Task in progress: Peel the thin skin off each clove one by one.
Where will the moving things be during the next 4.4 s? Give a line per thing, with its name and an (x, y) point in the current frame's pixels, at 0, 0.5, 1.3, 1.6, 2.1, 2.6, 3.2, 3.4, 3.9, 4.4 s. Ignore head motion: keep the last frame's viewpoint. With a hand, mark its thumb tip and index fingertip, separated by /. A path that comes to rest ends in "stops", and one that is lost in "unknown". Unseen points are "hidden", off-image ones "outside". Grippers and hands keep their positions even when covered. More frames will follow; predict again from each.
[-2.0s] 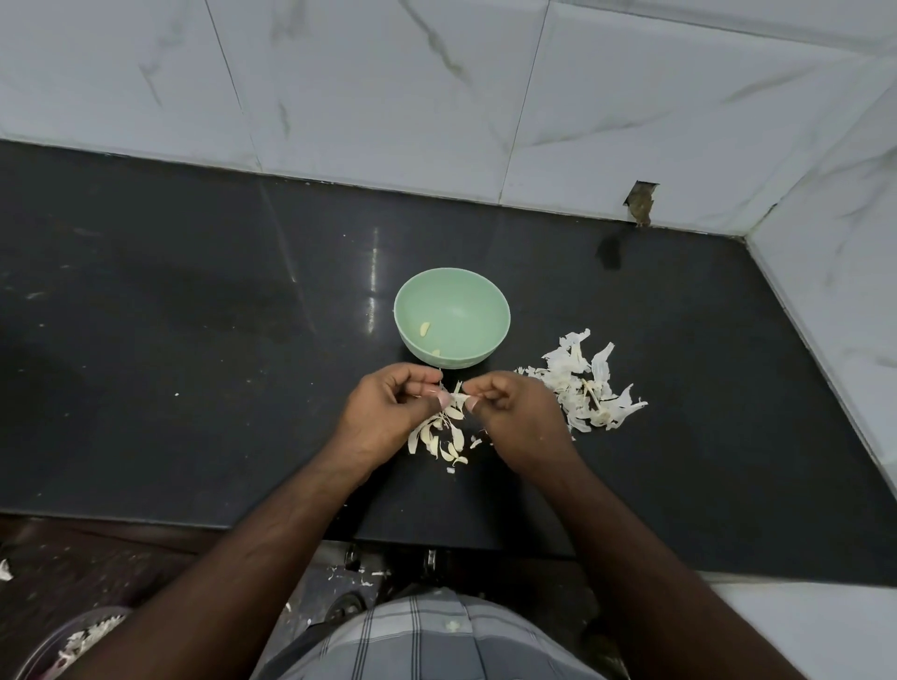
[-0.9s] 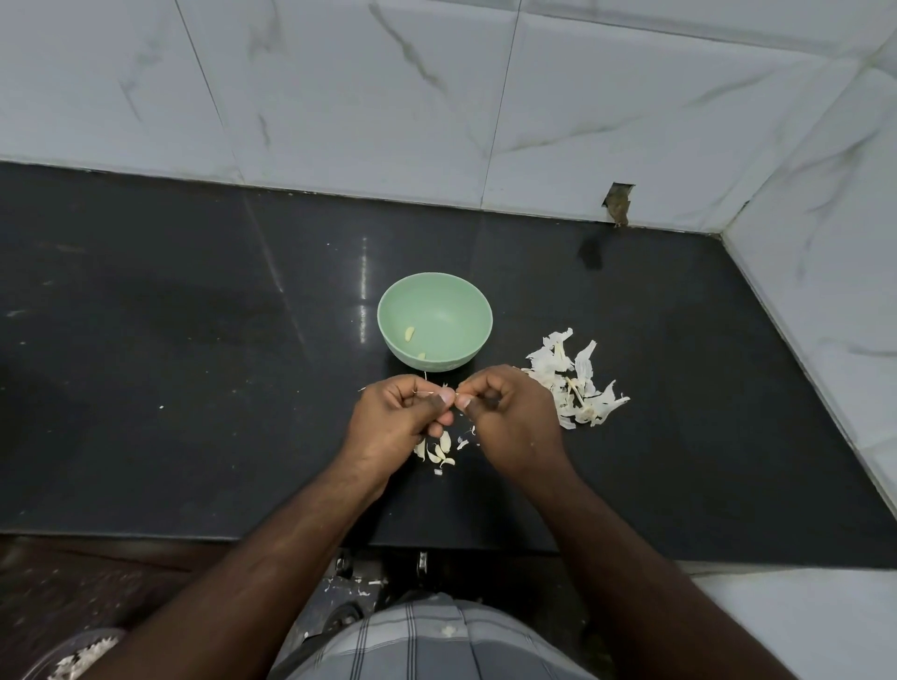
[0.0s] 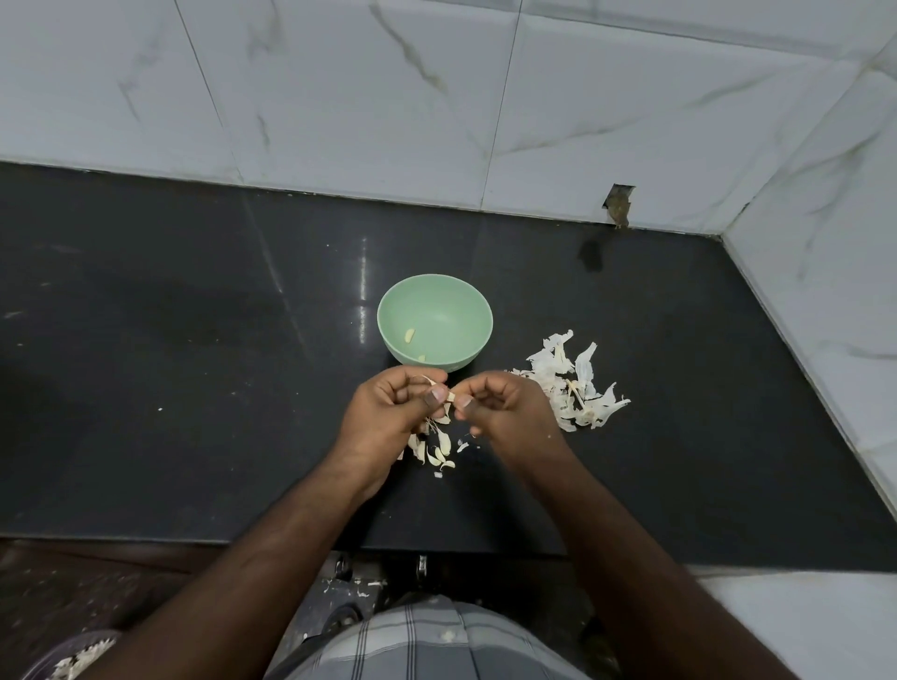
left hand: (442, 394)/(444, 379) (441, 383)/(435, 379) (451, 402)/(451, 385) (451, 400)/(448, 392) (449, 401)/(449, 394) (445, 392)/(447, 383) (455, 395)/(452, 393) stops
right hand: (458, 399)/(450, 399) (449, 401)/(443, 388) (458, 392)/(449, 384) (454, 393)/(453, 394) (458, 393)/(457, 399) (518, 397)/(498, 387) (457, 383)/(457, 368) (459, 384)/(458, 369) (466, 380)/(466, 356) (476, 390)/(469, 361)

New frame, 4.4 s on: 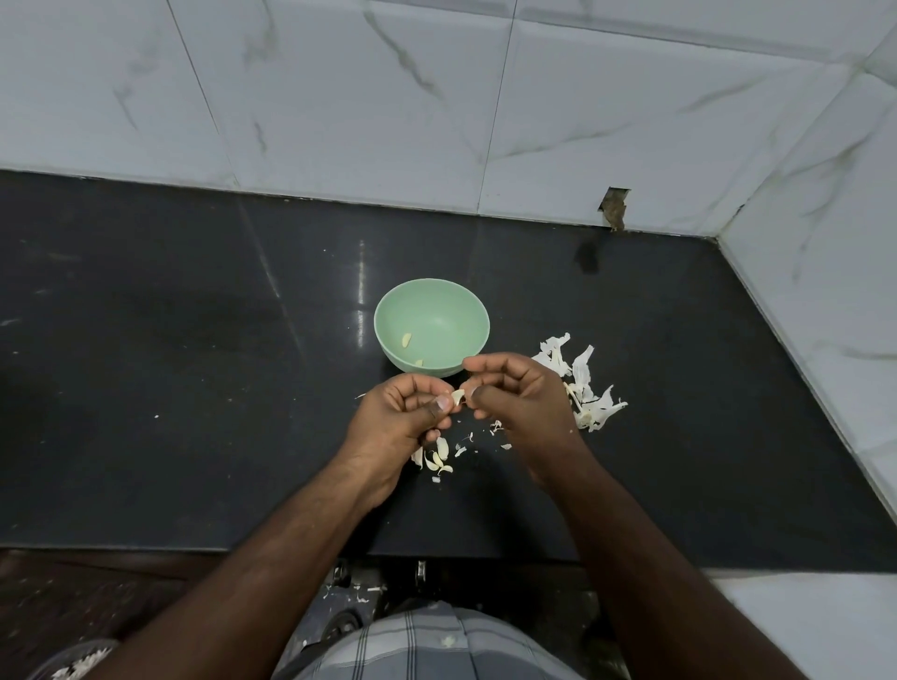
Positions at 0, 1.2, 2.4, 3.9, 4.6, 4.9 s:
right hand: (472, 394)/(466, 365) (462, 400)/(469, 371) (460, 398)/(458, 378) (469, 392)/(469, 373) (471, 390)/(476, 375) (477, 394)/(478, 382)

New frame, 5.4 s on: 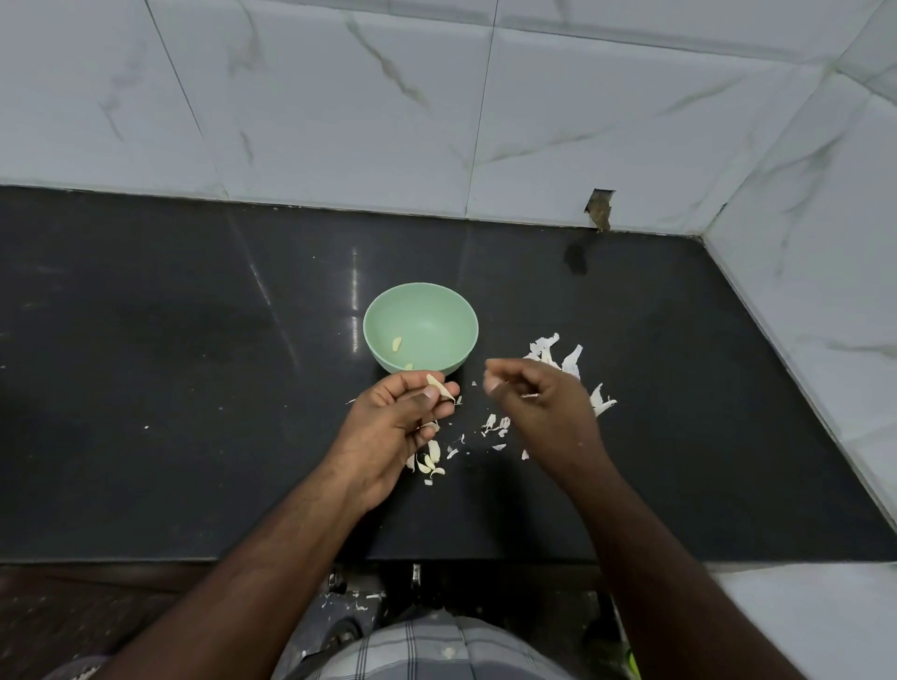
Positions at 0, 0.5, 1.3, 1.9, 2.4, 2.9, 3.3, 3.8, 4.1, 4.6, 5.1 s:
slender garlic clove: (439, 387) (441, 392) (443, 394) (448, 398) (448, 401) (460, 398) (448, 399) (439, 392) (442, 396) (446, 350) (419, 337)
white strip of garlic skin: hidden hidden hidden hidden hidden hidden hidden (477, 384) (449, 489) (449, 489) (443, 495)
left hand: (436, 393)/(444, 381) (434, 398)/(439, 389) (434, 388)/(439, 400) (438, 388)/(435, 408) (434, 397)/(439, 402) (445, 396)/(446, 405) (438, 396)/(439, 412) (430, 392)/(434, 409) (431, 391)/(433, 412) (405, 406)/(420, 392) (399, 421)/(405, 416)
right hand: (491, 383)/(484, 367) (457, 401)/(451, 410) (469, 396)/(463, 400) (468, 396)/(462, 402) (469, 402)/(461, 407) (478, 395)/(471, 401) (490, 402)/(469, 396) (492, 388)/(485, 388) (493, 379)/(488, 365) (451, 352)/(455, 348) (446, 495)/(475, 489)

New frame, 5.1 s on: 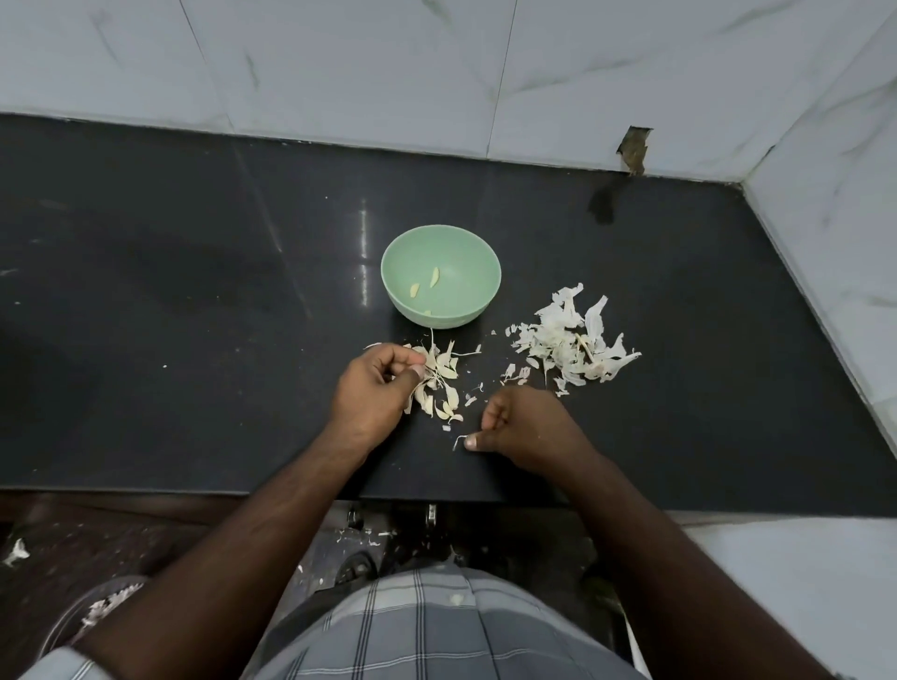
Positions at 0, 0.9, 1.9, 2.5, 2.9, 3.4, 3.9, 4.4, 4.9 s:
left hand: (419, 367)/(424, 362) (420, 353)/(423, 343) (434, 347)/(443, 349) (442, 355)/(448, 358) (441, 352)/(441, 354) (444, 377)/(444, 358) (449, 354)/(452, 369) (441, 358)/(459, 355) (452, 360)/(460, 346)
right hand: (465, 441)/(493, 436) (456, 364)/(445, 358) (458, 351)/(454, 347) (448, 360)/(438, 343) (452, 361)/(443, 340) (473, 360)/(468, 351) (462, 360)/(463, 362) (464, 374)/(460, 371) (465, 360)/(464, 362)

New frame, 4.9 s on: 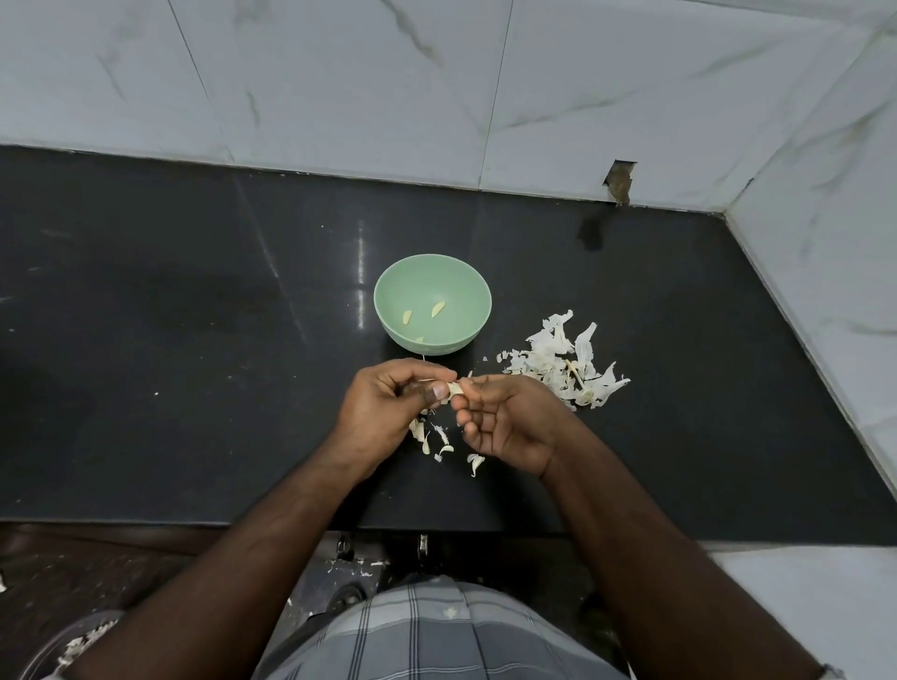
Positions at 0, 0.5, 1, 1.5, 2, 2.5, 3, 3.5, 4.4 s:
slender garlic clove: (454, 388) (456, 384) (463, 382) (463, 385) (464, 380) (452, 373) (459, 376) (451, 370) (454, 380)
right hand: (455, 388)/(454, 390) (472, 385)/(466, 386) (474, 382)/(474, 366) (469, 386)/(465, 376) (476, 381)/(468, 369) (520, 380)/(508, 362) (461, 374)/(459, 365) (471, 386)/(472, 391) (461, 378)/(459, 360)

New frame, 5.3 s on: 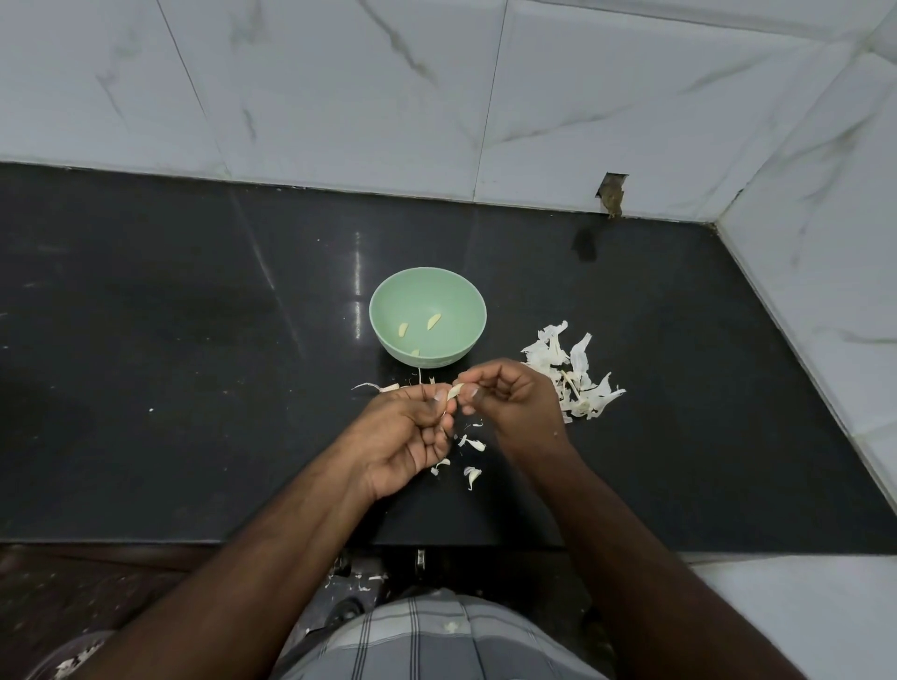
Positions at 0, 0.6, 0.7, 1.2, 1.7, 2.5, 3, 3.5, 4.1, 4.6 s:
slender garlic clove: (454, 391) (501, 379) (508, 378) (481, 385) (470, 397) (470, 388) stops
left hand: (452, 407)/(458, 395) (462, 381)/(478, 377) (466, 389)/(484, 378) (476, 399)/(485, 387) (461, 400)/(471, 397) (459, 389)/(466, 394) (458, 390)/(466, 383) (458, 397)/(461, 394) (457, 391)/(467, 391) (455, 388)/(461, 387)
right hand: (464, 392)/(461, 381) (508, 387)/(503, 368) (512, 383)/(504, 364) (486, 392)/(486, 387) (473, 400)/(474, 398) (482, 393)/(478, 393) (521, 379)/(520, 365) (467, 397)/(463, 385) (473, 395)/(463, 359) (477, 392)/(466, 369)

